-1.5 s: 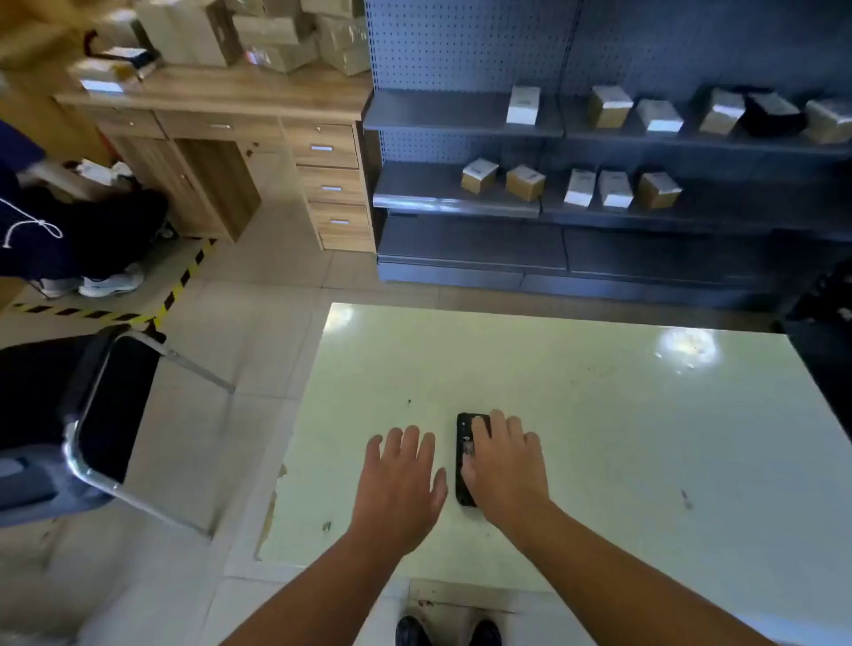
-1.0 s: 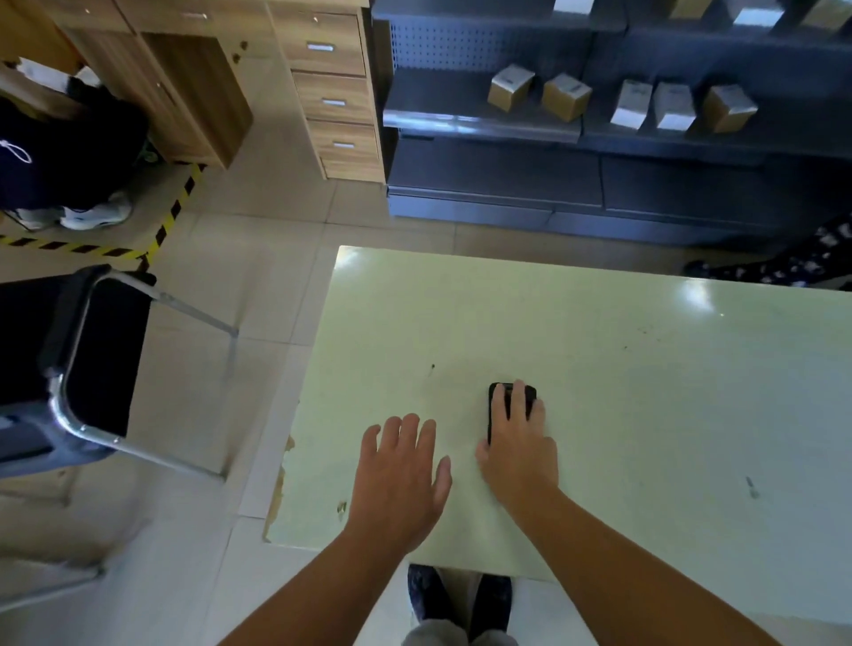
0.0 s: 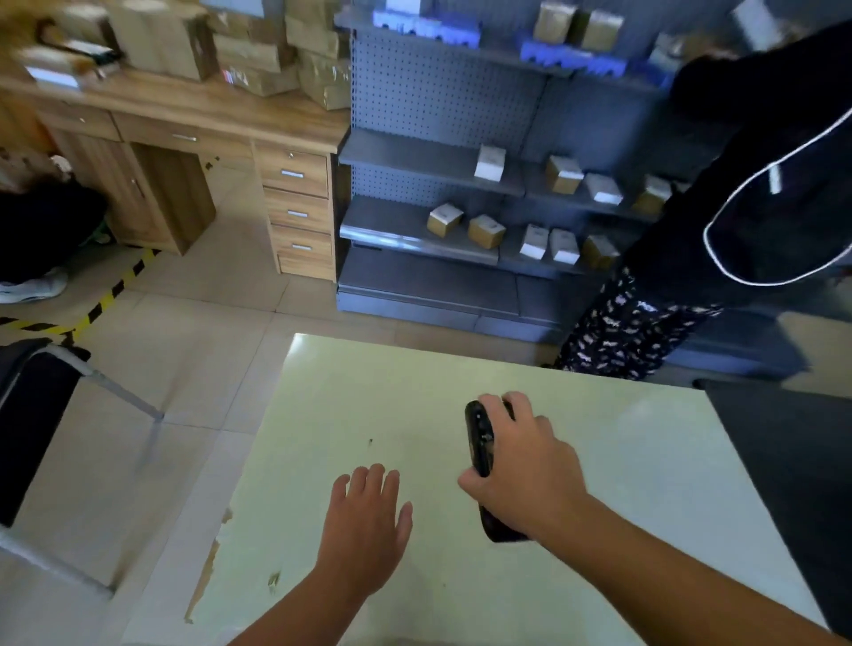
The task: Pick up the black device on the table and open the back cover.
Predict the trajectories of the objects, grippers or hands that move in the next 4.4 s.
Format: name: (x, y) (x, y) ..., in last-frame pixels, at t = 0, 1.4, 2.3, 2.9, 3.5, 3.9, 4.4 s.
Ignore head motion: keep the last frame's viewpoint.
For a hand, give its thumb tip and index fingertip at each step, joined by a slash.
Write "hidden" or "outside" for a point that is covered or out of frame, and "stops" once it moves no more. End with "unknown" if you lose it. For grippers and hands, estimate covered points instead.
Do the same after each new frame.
black handheld device: (490, 469) (497, 546) (496, 559) (492, 559) (490, 557) (477, 507) (465, 498)
mottled brown back cover: hidden (513, 567) (517, 591) (515, 590) (505, 591) (500, 539) (491, 534)
left hand: (406, 507)/(388, 487) (500, 476)/(563, 510) (469, 489)/(546, 528) (452, 491)/(530, 524) (452, 491)/(515, 515) (436, 462)/(508, 474) (432, 446)/(498, 453)
right hand: (466, 466)/(480, 401) (542, 502)/(510, 486) (484, 522)/(475, 476) (478, 508)/(482, 503) (479, 505)/(465, 486) (503, 479)/(487, 475) (478, 476)/(465, 470)

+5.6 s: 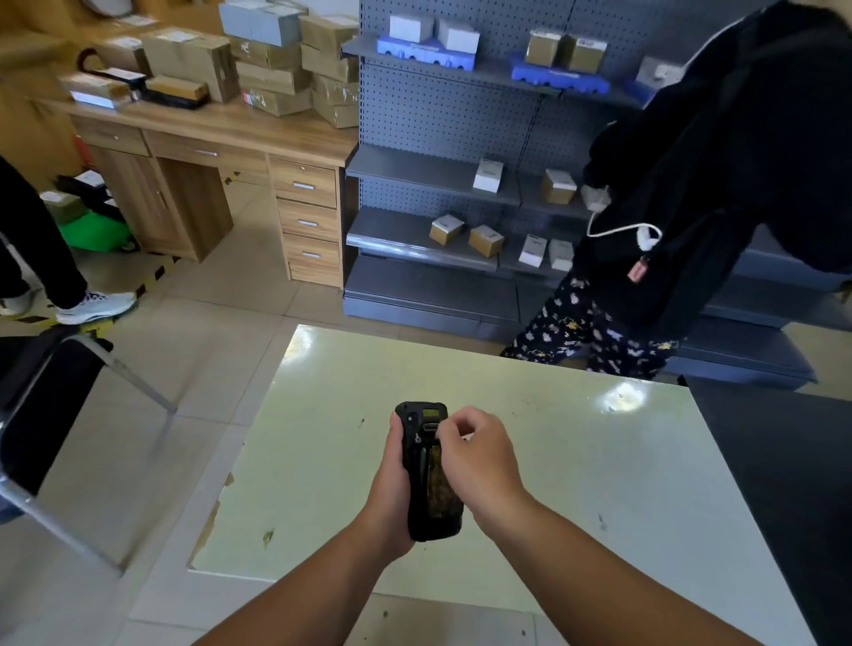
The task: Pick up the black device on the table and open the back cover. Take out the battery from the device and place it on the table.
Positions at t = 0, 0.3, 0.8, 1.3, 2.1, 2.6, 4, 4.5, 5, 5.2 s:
black handheld device: (427, 470) (423, 463) (416, 427) (405, 437) (383, 476) (387, 477) (402, 468) (402, 475) (389, 468) (392, 474)
mottled brown back cover: (441, 482) (439, 463) (437, 420) (453, 360) (464, 488) (476, 490) stops
black rectangular battery: hidden hidden hidden (414, 445) (387, 493) (393, 499) (407, 469) (426, 476) (441, 494) (448, 495)
left hand: (400, 415)/(455, 436) (384, 414)/(447, 430) (397, 390)/(449, 400) (371, 400)/(426, 403) (359, 446)/(411, 454) (365, 442)/(411, 456) (385, 436)/(421, 458) (386, 443)/(391, 459) (400, 464)/(371, 458) (410, 497)/(374, 462)
right hand: (446, 420)/(438, 430) (413, 467)/(430, 424) (412, 424)/(430, 383) (430, 361)/(451, 324) (458, 493)/(470, 477) (385, 513)/(381, 468) (387, 472)/(400, 469) (411, 482)/(423, 459) (429, 500)/(443, 475) (437, 498)/(451, 476)

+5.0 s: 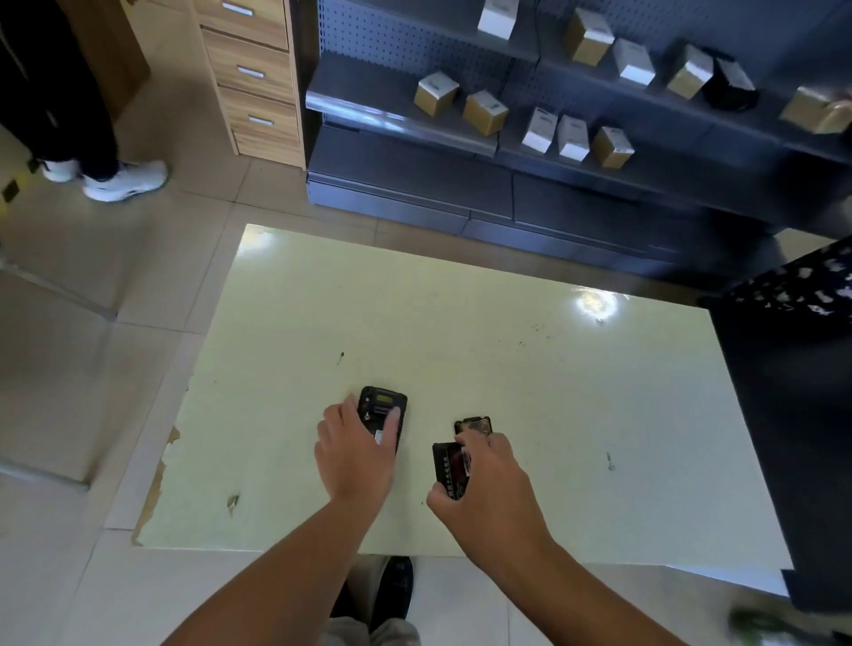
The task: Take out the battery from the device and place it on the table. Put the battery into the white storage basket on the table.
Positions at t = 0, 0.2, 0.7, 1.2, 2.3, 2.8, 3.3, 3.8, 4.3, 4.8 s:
black handheld device: (379, 424) (382, 428) (368, 439) stops
black rectangular battery: (451, 469) (459, 469) (598, 467) outside outside outside outside outside outside outside
left hand: (392, 414)/(355, 404) (404, 448)/(359, 407) (448, 463)/(418, 429) (804, 530)/(775, 484) outside outside outside outside outside outside
right hand: (437, 478)/(453, 443) (446, 475)/(462, 443) (593, 477)/(611, 449) outside outside outside outside outside outside outside

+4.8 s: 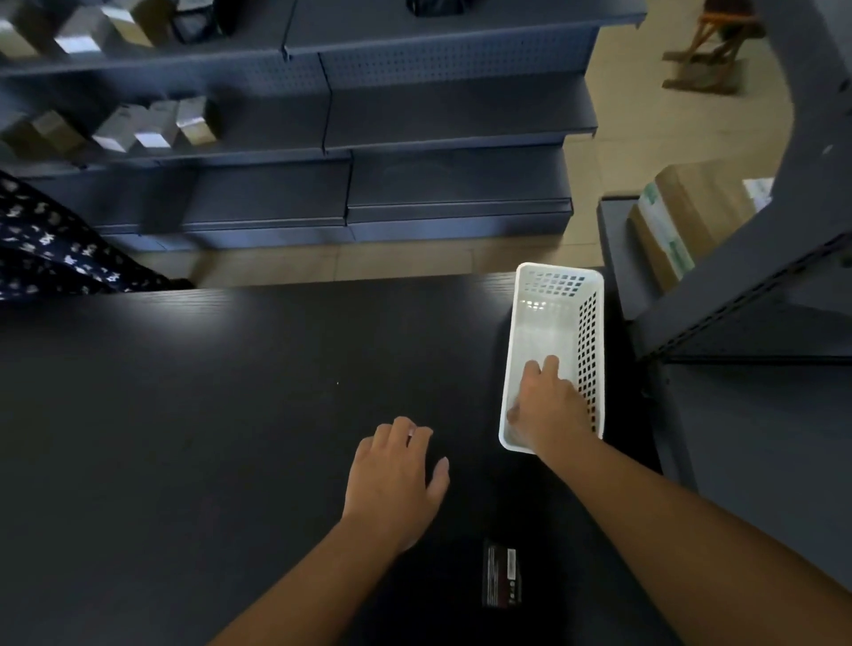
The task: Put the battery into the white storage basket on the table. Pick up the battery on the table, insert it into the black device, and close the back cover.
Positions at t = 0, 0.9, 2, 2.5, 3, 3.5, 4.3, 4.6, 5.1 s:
black rectangular battery: (526, 389) (539, 406) (539, 406) (539, 406) (539, 406) hidden hidden hidden hidden
black rectangular battery: (502, 575) hidden hidden (296, 579) outside outside outside outside outside
left hand: (446, 454)/(429, 421) (357, 545)/(352, 503) (305, 554)/(304, 515) (178, 602)/(181, 550) outside outside outside outside outside
right hand: (516, 405)/(533, 383) (481, 604)/(473, 523) (448, 597)/(437, 534) (280, 617)/(272, 551) outside/(55, 611) outside outside outside outside

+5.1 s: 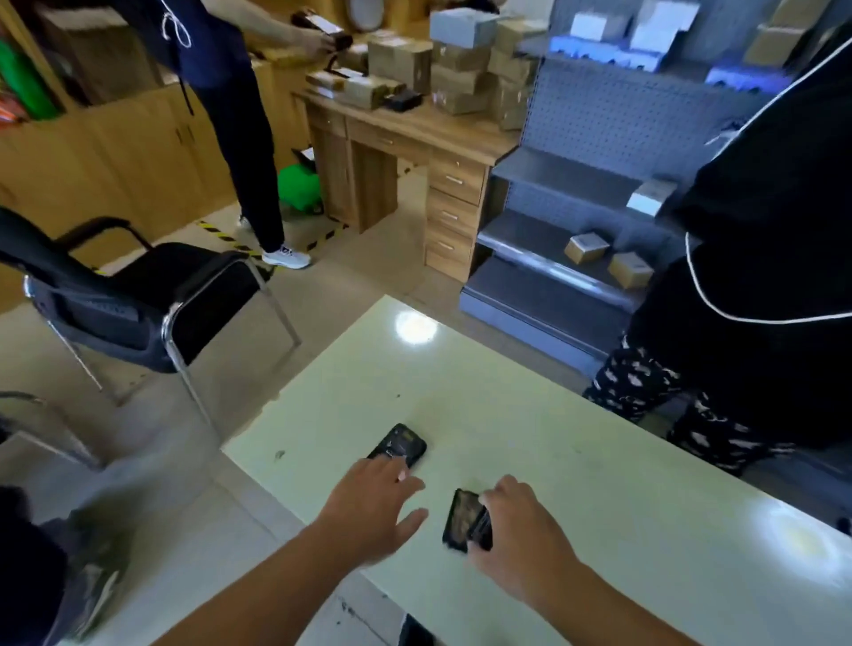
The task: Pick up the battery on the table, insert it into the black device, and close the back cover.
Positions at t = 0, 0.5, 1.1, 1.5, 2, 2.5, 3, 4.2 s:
black handheld device: (394, 453) (396, 455) (395, 464) (424, 479) (447, 470) (432, 461) (424, 455) (417, 470)
mottled brown back cover: (462, 519) hidden hidden hidden hidden hidden hidden (484, 437)
black rectangular battery: (482, 529) (436, 473) (424, 485) (436, 487) (434, 481) (425, 459) (420, 455) (414, 472)
left hand: (423, 511)/(415, 497) (406, 467)/(385, 441) (396, 485)/(382, 455) (440, 457)/(448, 470) (433, 409)/(474, 455) (419, 405)/(461, 450) (412, 397)/(451, 449) (409, 415)/(443, 458)
right hand: (467, 530)/(478, 502) (424, 478)/(438, 456) (407, 488)/(431, 460) (412, 507)/(434, 454) (407, 499)/(426, 465) (403, 472)/(416, 438) (408, 459)/(429, 451) (486, 419)/(492, 406)

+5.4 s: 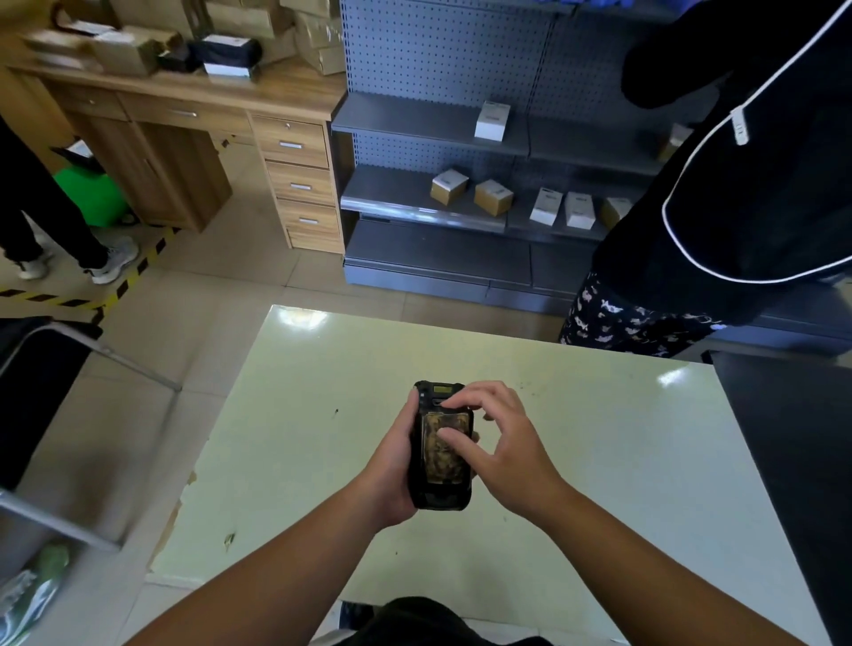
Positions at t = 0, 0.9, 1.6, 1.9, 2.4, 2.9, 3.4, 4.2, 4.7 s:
mottled brown back cover: (446, 446) (445, 449) (488, 384) (492, 391) (495, 399) (458, 424) (445, 436) (442, 454) (431, 468)
left hand: (417, 390)/(466, 413) (425, 383)/(470, 405) (446, 423)/(459, 416) (460, 465)/(459, 420) (463, 454)/(467, 432) (414, 395)/(485, 419) (400, 395)/(466, 403) (431, 415)/(456, 411) (428, 433)/(450, 429)
right hand: (445, 430)/(446, 407) (450, 435)/(446, 410) (498, 368)/(502, 347) (502, 373)/(507, 352) (506, 382)/(511, 361) (467, 407)/(469, 378) (455, 419)/(458, 392) (446, 439)/(446, 411) (447, 438)/(469, 399)

